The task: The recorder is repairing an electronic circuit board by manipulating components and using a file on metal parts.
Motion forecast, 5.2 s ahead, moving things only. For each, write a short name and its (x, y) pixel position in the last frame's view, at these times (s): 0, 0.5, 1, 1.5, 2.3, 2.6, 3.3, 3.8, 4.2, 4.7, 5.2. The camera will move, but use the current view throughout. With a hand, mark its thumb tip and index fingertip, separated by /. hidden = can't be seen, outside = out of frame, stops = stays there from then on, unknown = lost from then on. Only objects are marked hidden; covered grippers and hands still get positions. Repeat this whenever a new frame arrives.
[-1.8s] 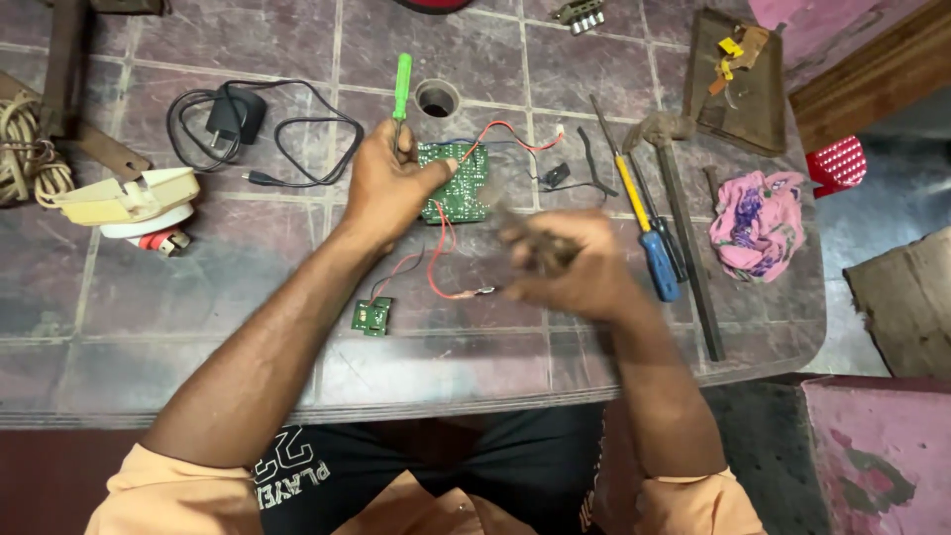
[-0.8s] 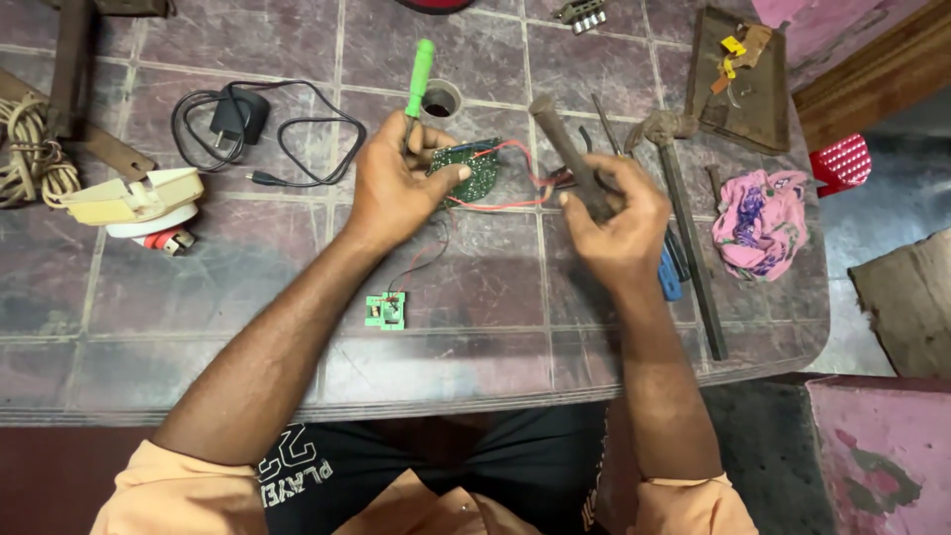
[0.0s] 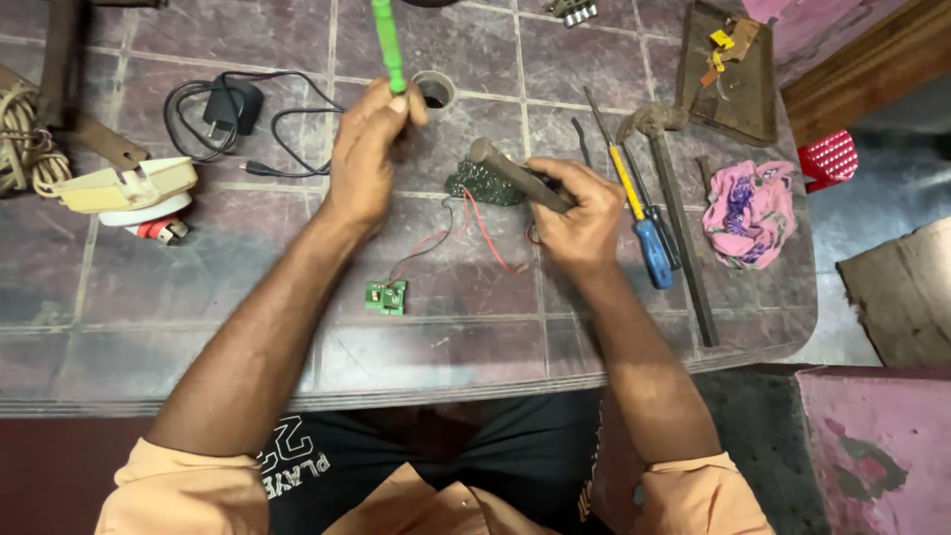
green-handled screwdriver: (395, 77) (445, 153) (466, 161) (460, 137) (460, 131) (461, 133) (463, 132) (467, 137) (477, 145) (464, 128) (469, 137)
long flat metal file: (541, 190) (541, 185) (541, 183) (583, 148) (544, 174) (544, 174) (543, 173) (560, 159) (604, 169) (598, 181) (600, 184)
left hand: (401, 105)/(420, 124) (469, 177)/(465, 161) (478, 181)/(479, 145) (471, 159)/(448, 145) (471, 157)/(449, 144) (471, 157)/(451, 142) (472, 157)/(449, 143) (476, 160)/(463, 133) (473, 163)/(465, 136) (474, 155)/(452, 138) (477, 160)/(465, 133)
right hand: (535, 187)/(532, 162) (538, 178)/(536, 160) (537, 177)/(537, 159) (560, 156)/(577, 137) (524, 183)/(538, 144) (525, 184)/(539, 146) (522, 182)/(539, 145) (536, 170)/(554, 133) (620, 200)/(616, 158) (622, 215)/(619, 176) (618, 216)/(617, 176)

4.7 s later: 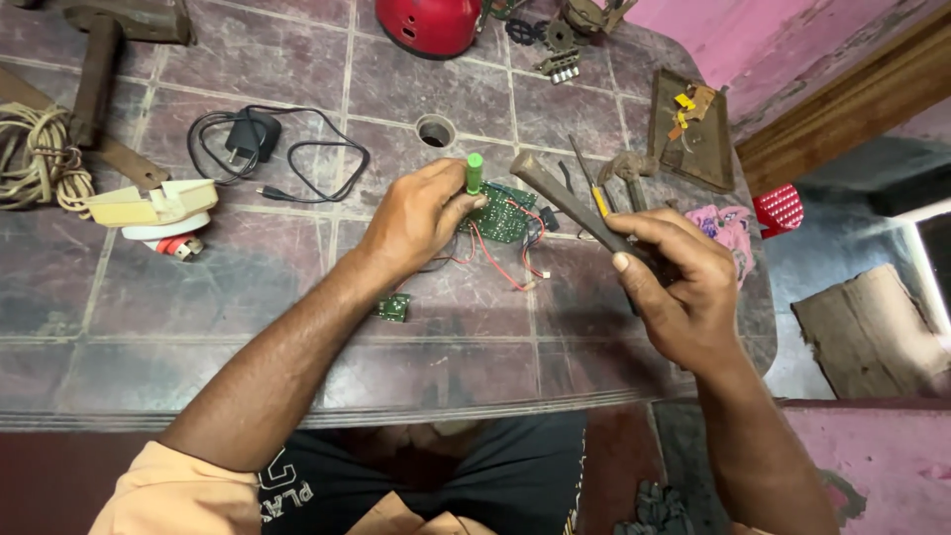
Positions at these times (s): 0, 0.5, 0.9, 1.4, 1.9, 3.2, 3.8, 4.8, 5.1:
green-handled screwdriver: (474, 178) (479, 186) (479, 186) (478, 184) (483, 193) (493, 190) (491, 194) (422, 153) (421, 153)
long flat metal file: (597, 226) (599, 228) (597, 230) (595, 231) (576, 193) (583, 222) (585, 228) (493, 329) (534, 297)
large circuit board with wires: (502, 213) (504, 216) (506, 216) (504, 216) (507, 221) (506, 223) (503, 223) (462, 195) (463, 196)
short red wire: (492, 263) (492, 263) (492, 263) (492, 263) (492, 263) (492, 263) (492, 263) (480, 278) (515, 260)
left hand: (482, 201)/(463, 187) (485, 207)/(475, 182) (486, 206)/(474, 186) (486, 206)/(470, 189) (486, 213)/(483, 185) (485, 212)/(485, 188) (480, 209)/(482, 190) (437, 173)/(417, 168) (437, 172)/(415, 168)
right hand: (618, 256)/(616, 222) (615, 257)/(613, 222) (613, 257)/(611, 223) (614, 257)/(611, 226) (546, 211)/(549, 191) (604, 243)/(593, 215) (601, 247)/(592, 215) (471, 349)/(473, 323) (537, 309)/(523, 297)

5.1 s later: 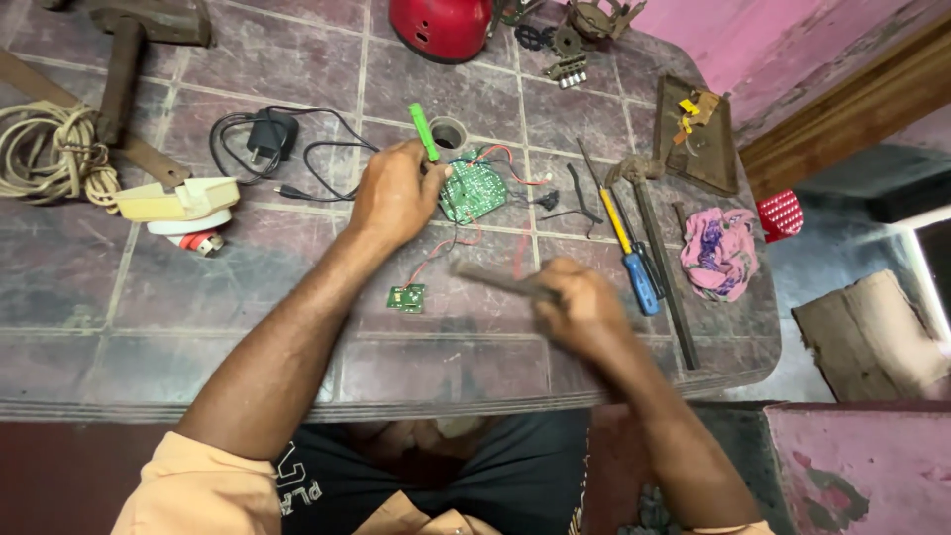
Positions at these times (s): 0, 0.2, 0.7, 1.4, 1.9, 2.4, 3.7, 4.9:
green-handled screwdriver: (431, 150) (428, 149) (429, 147) (494, 188) (406, 166) hidden hidden (431, 161)
long flat metal file: (538, 293) (596, 262) (533, 189) (548, 174) (511, 274) (515, 282) stops
large circuit board with wires: (473, 190) (470, 189) (471, 188) (480, 169) (480, 169) (472, 173) (501, 171) (502, 181)
small circuit board: (406, 299) (406, 299) (406, 299) (406, 299) (406, 299) (406, 299) (423, 300) (450, 325)
short red wire: (520, 256) (560, 221) hidden hidden (579, 200) stops
left hand: (446, 169)/(425, 165) (446, 168)/(425, 164) (443, 163)/(428, 155) (482, 216)/(487, 190) (393, 174)/(393, 150) (444, 200)/(431, 168) (464, 198)/(467, 189) (483, 214)/(488, 190)
right hand: (540, 304)/(527, 292) (592, 271)/(590, 258) (532, 205)/(528, 190) (524, 176)/(514, 186) (503, 303)/(498, 290) (514, 300)/(495, 285) (511, 194)/(499, 167) (497, 204)/(487, 178)

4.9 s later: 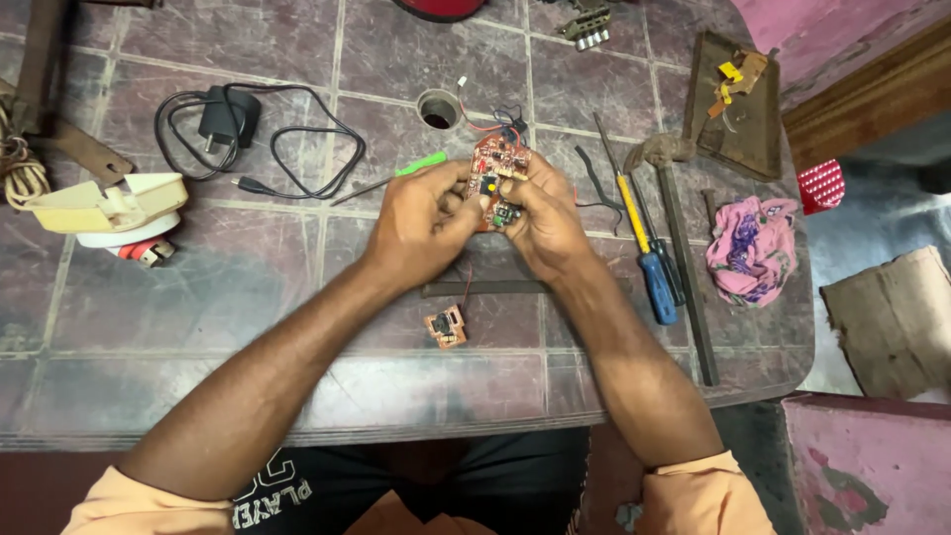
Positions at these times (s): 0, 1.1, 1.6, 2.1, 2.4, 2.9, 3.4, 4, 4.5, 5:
large circuit board with wires: (499, 184) (499, 170) (494, 176) (493, 184) (494, 183) (485, 176) (449, 153) (452, 178) (454, 161) (454, 161)
left hand: (483, 202)/(490, 171) (465, 190)/(471, 155) (471, 196)/(467, 173) (466, 198)/(467, 172) (467, 202)/(468, 176) (458, 195)/(460, 165) (432, 173)/(430, 150) (440, 191)/(424, 161) (474, 187)/(484, 169) (478, 195)/(471, 185)
right hand: (502, 185)/(490, 153) (494, 183)/(502, 135) (494, 178)/(501, 143) (495, 186)/(491, 154) (491, 194)/(494, 161) (478, 202)/(483, 149) (523, 215)/(518, 209) (504, 194)/(503, 181) (505, 192)/(509, 179) (493, 203)/(494, 197)

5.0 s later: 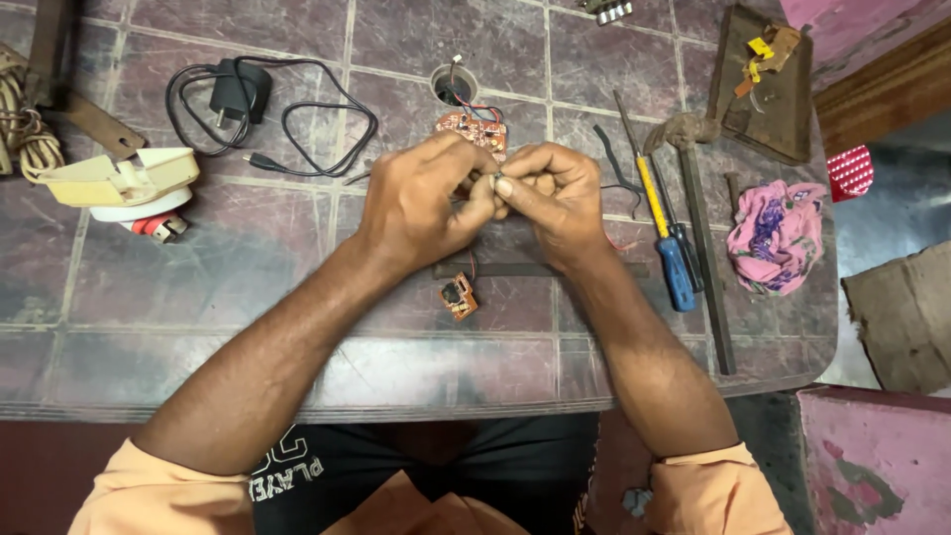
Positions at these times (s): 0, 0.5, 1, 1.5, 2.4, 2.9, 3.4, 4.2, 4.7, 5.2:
tiny electronic component: (496, 174) (495, 175) (500, 168) (498, 176) (503, 159) (499, 165) (492, 170) (497, 175) (503, 163) (554, 166)
left hand: (491, 173)/(484, 163) (489, 185)/(479, 174) (487, 173)/(490, 162) (484, 178)/(483, 173) (470, 152)/(478, 147) (485, 166)/(488, 161) (482, 172)/(472, 159) (487, 182)/(479, 167) (498, 172)/(504, 146) (494, 162)/(492, 145)
right hand: (505, 183)/(507, 176) (508, 179)/(506, 173) (512, 170)/(506, 164) (510, 177)/(501, 169) (525, 160)/(514, 154) (514, 168)/(507, 162) (500, 175)/(501, 163) (508, 173)/(503, 178) (518, 160)/(505, 168) (569, 170)/(559, 157)

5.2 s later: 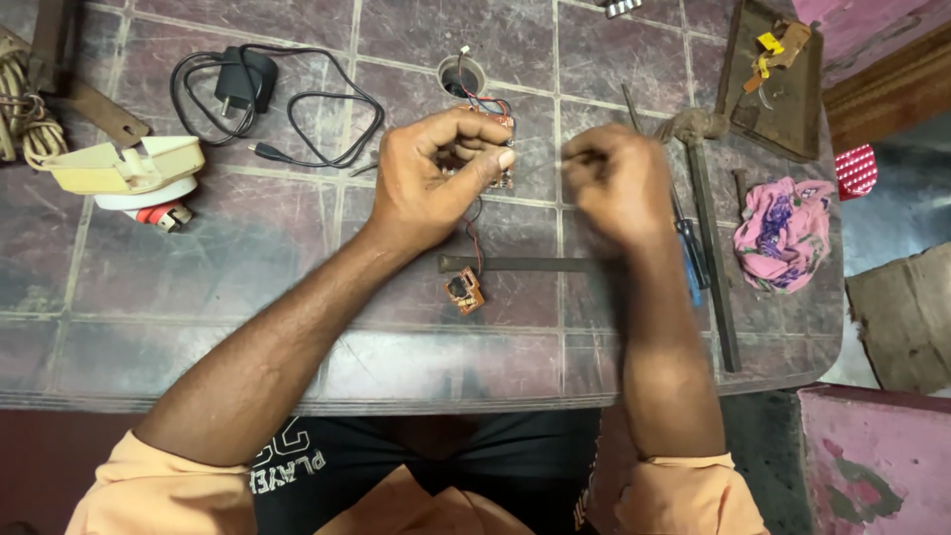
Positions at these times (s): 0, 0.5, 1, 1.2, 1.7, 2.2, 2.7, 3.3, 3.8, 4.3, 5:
tiny electronic component: (563, 160) (681, 105) (719, 110) (594, 139) (510, 175) (570, 146) (619, 148) (588, 150) (533, 155) (168, 82) hidden
left hand: (505, 155)/(502, 137) (505, 162)/(504, 145) (507, 176)/(511, 160) (513, 178)/(511, 161) (507, 178)/(496, 176) (496, 187)/(499, 174) (495, 192)/(499, 178) (493, 183)/(496, 172) (459, 156)/(464, 138) (482, 139)/(475, 85) (484, 122)/(474, 89)
right hand: (578, 164)/(568, 151) (687, 106)/(690, 102) (726, 109)/(726, 112) (593, 141)/(598, 133) (506, 185)/(509, 171) (579, 155)/(577, 151) (626, 154)/(631, 142) (584, 165)/(585, 149) (531, 164)/(542, 143) (185, 86)/(167, 58) (141, 96)/(155, 72)

